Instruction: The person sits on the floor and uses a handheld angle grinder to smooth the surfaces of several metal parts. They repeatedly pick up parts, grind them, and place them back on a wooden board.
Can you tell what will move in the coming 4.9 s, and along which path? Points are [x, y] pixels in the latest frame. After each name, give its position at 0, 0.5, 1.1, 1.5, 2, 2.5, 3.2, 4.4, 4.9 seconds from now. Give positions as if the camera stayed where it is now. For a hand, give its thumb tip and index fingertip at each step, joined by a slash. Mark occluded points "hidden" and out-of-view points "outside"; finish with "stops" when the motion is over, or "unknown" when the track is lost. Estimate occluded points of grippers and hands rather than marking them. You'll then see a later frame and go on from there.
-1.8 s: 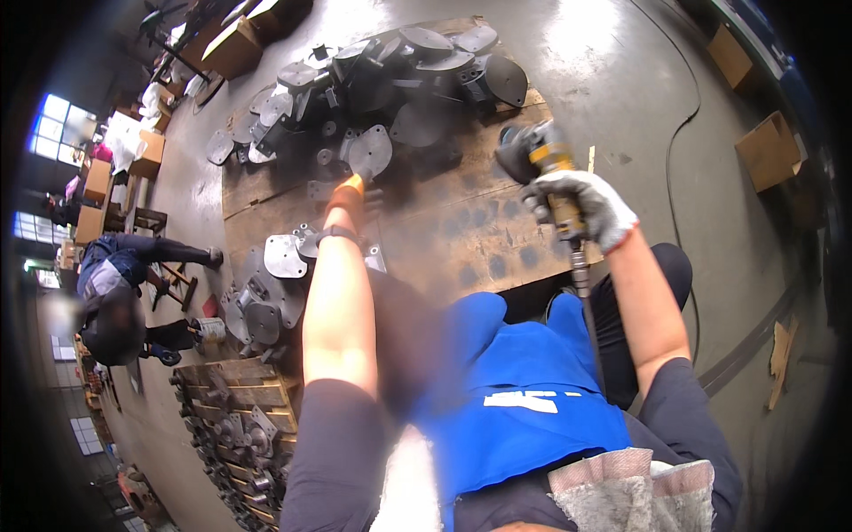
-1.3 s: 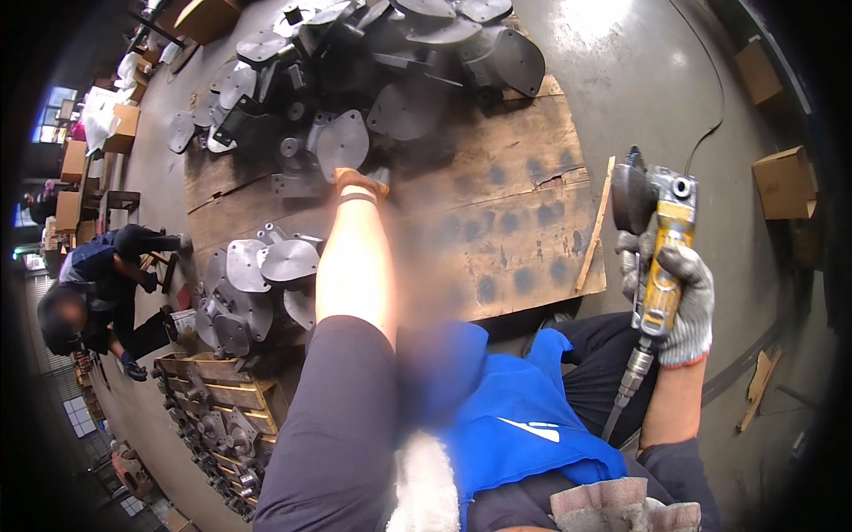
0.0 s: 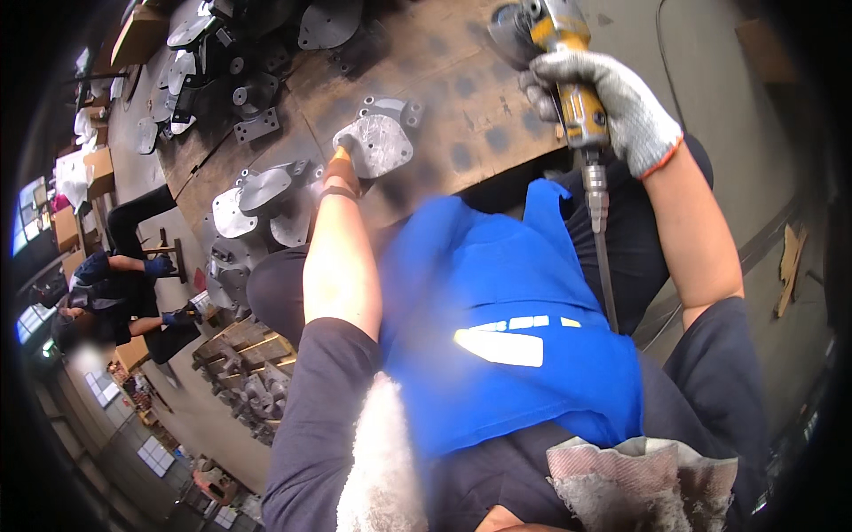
yellow angle grinder: [570, 73] [557, 112] [515, 128] [519, 135] [478, 126] [434, 146] [435, 155] [428, 167] [428, 160]
left hand: [346, 147]/[361, 160] [350, 133]/[345, 131] [346, 123]/[343, 142] [338, 117]/[337, 136] [335, 117]/[332, 136] [335, 123]/[332, 139] [341, 131]/[334, 139] [339, 140]/[340, 139] [343, 143]/[343, 143]
right hand: [541, 65]/[538, 75] [542, 126]/[540, 129] [503, 138]/[507, 139] [503, 143]/[510, 144] [467, 149]/[478, 150] [429, 177]/[437, 165] [429, 187]/[440, 168] [425, 199]/[441, 182] [427, 190]/[439, 175]

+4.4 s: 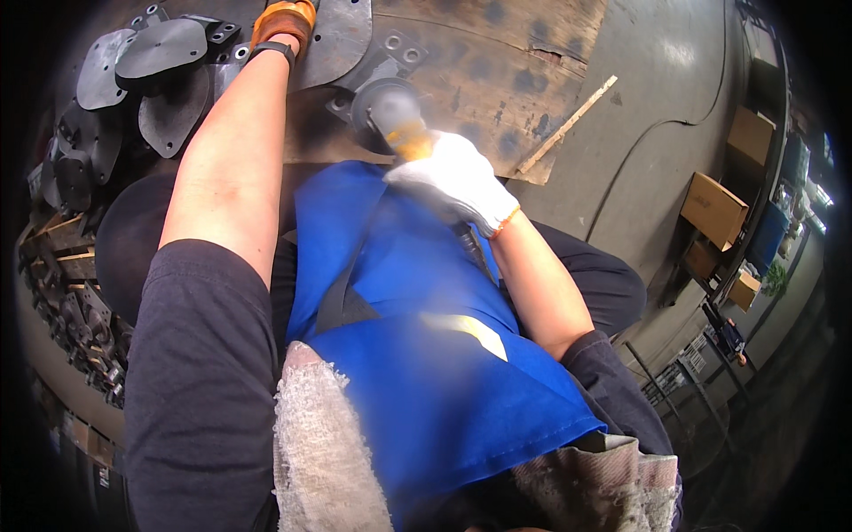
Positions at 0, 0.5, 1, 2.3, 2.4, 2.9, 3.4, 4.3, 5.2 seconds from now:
yellow angle grinder: [410, 138] [417, 132] [427, 136] [441, 142] [420, 145] [415, 153] [425, 138] [445, 133] [425, 146]
right hand: [390, 179]/[408, 161] [398, 170]/[413, 155] [404, 169]/[415, 151] [422, 181]/[434, 161] [403, 186]/[419, 164] [399, 192]/[417, 171] [405, 176]/[417, 161] [421, 161]/[430, 155] [409, 181]/[426, 172]

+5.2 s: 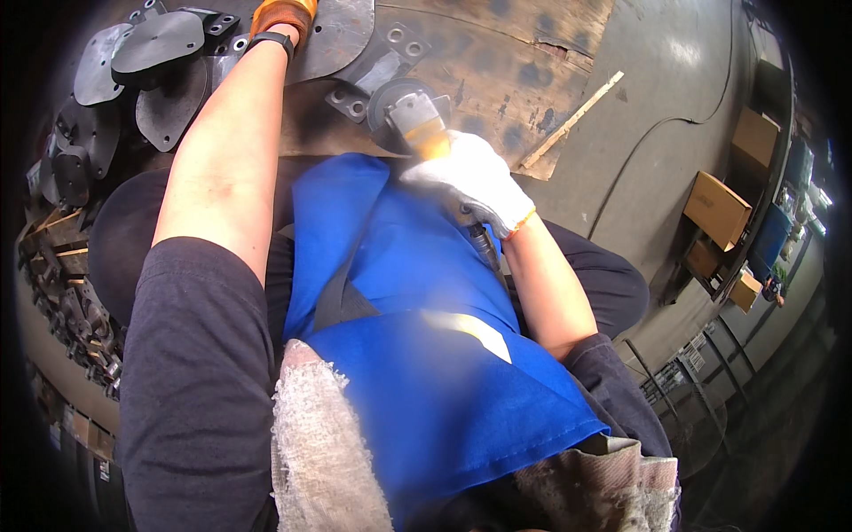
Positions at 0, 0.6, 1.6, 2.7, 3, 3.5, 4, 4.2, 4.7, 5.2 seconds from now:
yellow angle grinder: [426, 138] [443, 130] [405, 129] [422, 120] [421, 127] [408, 137] [425, 137] [428, 120] [440, 119] [436, 110]
right hand: [410, 174]/[428, 165] [418, 165]/[430, 148] [388, 170]/[407, 152] [403, 160]/[415, 145] [404, 166]/[420, 151] [394, 177]/[413, 159] [403, 175]/[419, 157] [409, 161]/[421, 144] [414, 150]/[429, 140] [415, 145]/[428, 133]

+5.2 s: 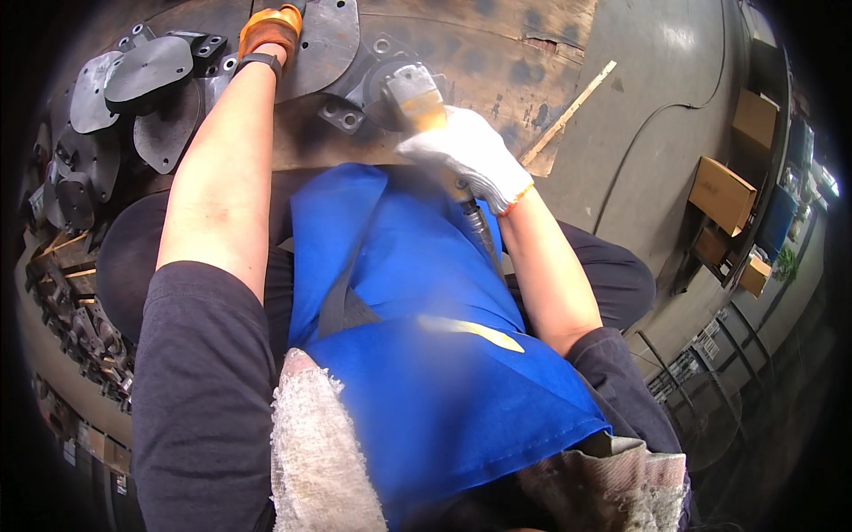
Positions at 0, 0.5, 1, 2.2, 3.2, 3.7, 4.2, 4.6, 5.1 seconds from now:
yellow angle grinder: [426, 116] [430, 112] [446, 126] [424, 126] [641, 146] [650, 142] [644, 142] [640, 142] [672, 180]
gray metal part with oval plate: [332, 53] [331, 54] [330, 54] [333, 53] [352, 61] hidden hidden hidden hidden
left hand: [280, 11]/[266, 18] [275, 13]/[265, 20] [274, 13]/[263, 20] [283, 11]/[271, 18] [353, 28]/[321, 19] unknown
right hand: [407, 152]/[420, 139] [404, 145]/[417, 143] [424, 156]/[433, 146] [409, 161]/[426, 148] [637, 133]/[615, 118] [641, 130]/[625, 118] [643, 128]/[623, 112] [636, 125]/[621, 110] [680, 168]/[655, 139]

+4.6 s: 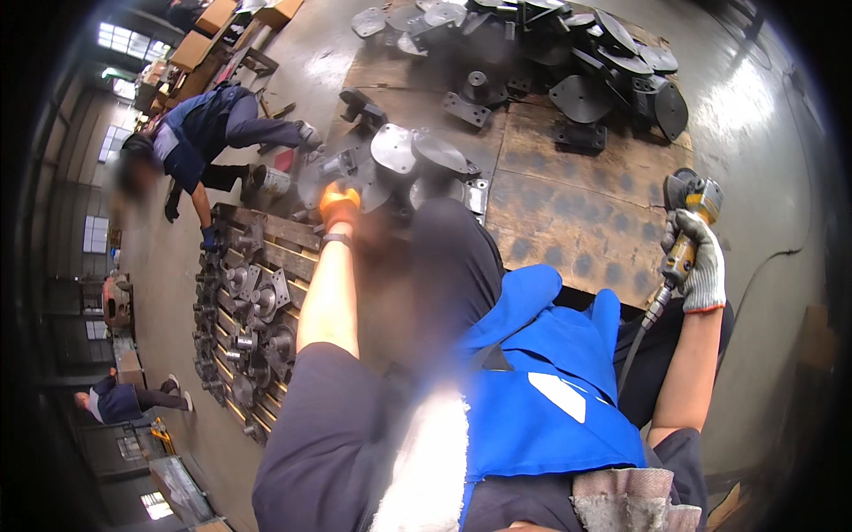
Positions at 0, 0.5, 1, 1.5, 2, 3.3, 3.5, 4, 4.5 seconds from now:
yellow angle grinder: [690, 229] [701, 233] [730, 264] [734, 279] [706, 252] [637, 281] [626, 282] [635, 288] [637, 275]
gray metal part with oval plate: [580, 104] [580, 104] [580, 104] [562, 111] [552, 174] [549, 202] [549, 202] [548, 208] [547, 212]
left hand: [351, 185]/[346, 183] [463, 105]/[451, 101] [537, 109]/[519, 102] [538, 93]/[523, 89] [545, 195]/[531, 190] [496, 207]/[493, 197] [494, 202]/[497, 187] [530, 180]/[515, 181] [537, 172]/[512, 180]
right hand: [683, 216]/[677, 214] [699, 220]/[687, 214] [726, 258]/[718, 251] [730, 276]/[724, 270] [701, 247]/[691, 239] [621, 274]/[622, 271] [611, 277]/[613, 280] [622, 283]/[620, 294] [621, 274]/[622, 283]

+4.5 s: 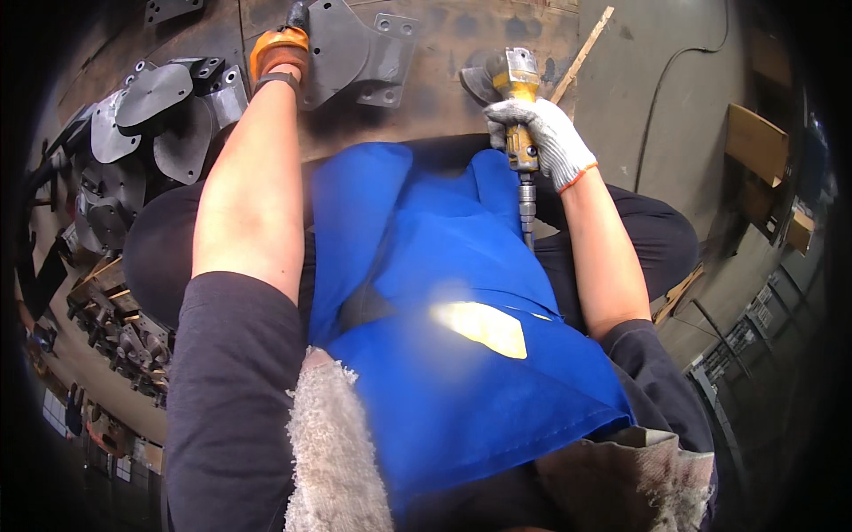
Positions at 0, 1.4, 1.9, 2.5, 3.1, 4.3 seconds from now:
yellow angle grinder: [519, 104] [437, 86] [450, 86] [441, 108] [422, 118] [437, 119]
right hand: [493, 108]/[497, 118] [419, 118]/[441, 119] [424, 116]/[445, 120] [425, 140]/[444, 132] [413, 153]/[435, 142] [422, 155]/[435, 147]

